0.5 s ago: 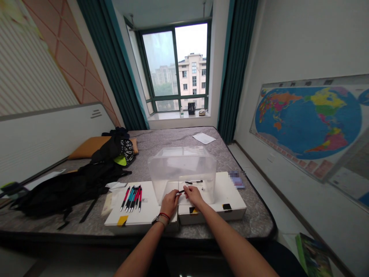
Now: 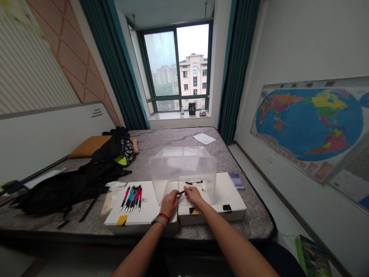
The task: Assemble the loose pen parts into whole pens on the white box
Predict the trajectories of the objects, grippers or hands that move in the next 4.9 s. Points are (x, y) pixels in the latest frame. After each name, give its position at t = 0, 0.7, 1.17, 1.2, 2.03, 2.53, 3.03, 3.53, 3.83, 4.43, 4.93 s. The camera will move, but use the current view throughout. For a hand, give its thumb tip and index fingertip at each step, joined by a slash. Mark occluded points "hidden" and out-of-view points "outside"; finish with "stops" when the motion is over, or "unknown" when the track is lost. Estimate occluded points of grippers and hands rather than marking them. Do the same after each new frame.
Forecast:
right hand: (185, 186)/(186, 195) (184, 187)/(185, 196) (184, 187)/(184, 196) (184, 187)/(184, 196) (187, 182)/(188, 186) (198, 182)/(197, 183) (196, 183)/(195, 181) (178, 187)/(180, 187) (178, 187)/(180, 187) (178, 188)/(180, 188) (189, 183)/(189, 177)

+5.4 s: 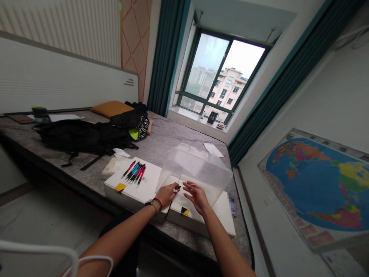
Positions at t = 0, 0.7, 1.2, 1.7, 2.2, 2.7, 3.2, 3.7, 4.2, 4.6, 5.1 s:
thin pen ink refill: hidden (181, 184) (181, 186) (179, 184) (179, 183) (180, 182) (179, 181) (179, 181) (179, 181) (176, 179) (174, 176)
right hand: (191, 187)/(189, 183) (182, 182)/(179, 185) (184, 183)/(183, 183) (181, 183)/(181, 183) (181, 188)/(181, 185) (200, 176)/(199, 177) (202, 186)/(199, 182) (194, 189)/(190, 186) (203, 193)/(199, 189) (200, 197)/(197, 193) (198, 186)/(195, 184)

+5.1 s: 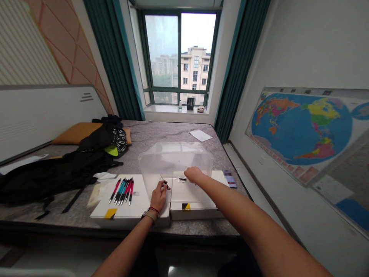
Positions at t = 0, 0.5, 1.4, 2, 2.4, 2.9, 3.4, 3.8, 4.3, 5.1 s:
left hand: (167, 186)/(168, 183) (168, 186)/(168, 184) (170, 186)/(169, 184) (169, 187)/(169, 185) (167, 188)/(168, 184) (169, 190)/(171, 187) (169, 187)/(172, 184) (172, 184)/(173, 181) (173, 184)/(176, 181) (171, 188)/(173, 184)
right hand: (190, 177)/(188, 177) (174, 189)/(175, 180) (178, 188)/(177, 188) (178, 182)/(176, 182) (178, 179)/(178, 180) (175, 180)/(175, 180) (178, 178)/(176, 179) (184, 186)/(180, 184) (178, 185)/(176, 185) (174, 192)/(170, 190)

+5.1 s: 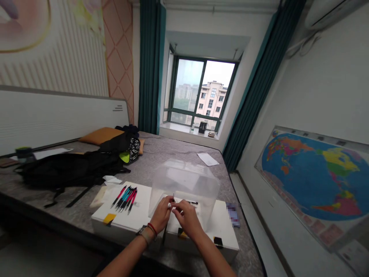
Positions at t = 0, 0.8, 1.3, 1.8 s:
dark pen barrel: (171, 204) (160, 209) (160, 209) (163, 207)
left hand: (171, 206)/(174, 202) (162, 209)/(164, 206) (162, 209)/(165, 207) (163, 209)/(166, 204)
right hand: (174, 211)/(171, 207) (178, 199)/(175, 198) (177, 200)/(174, 199) (184, 201)/(181, 199)

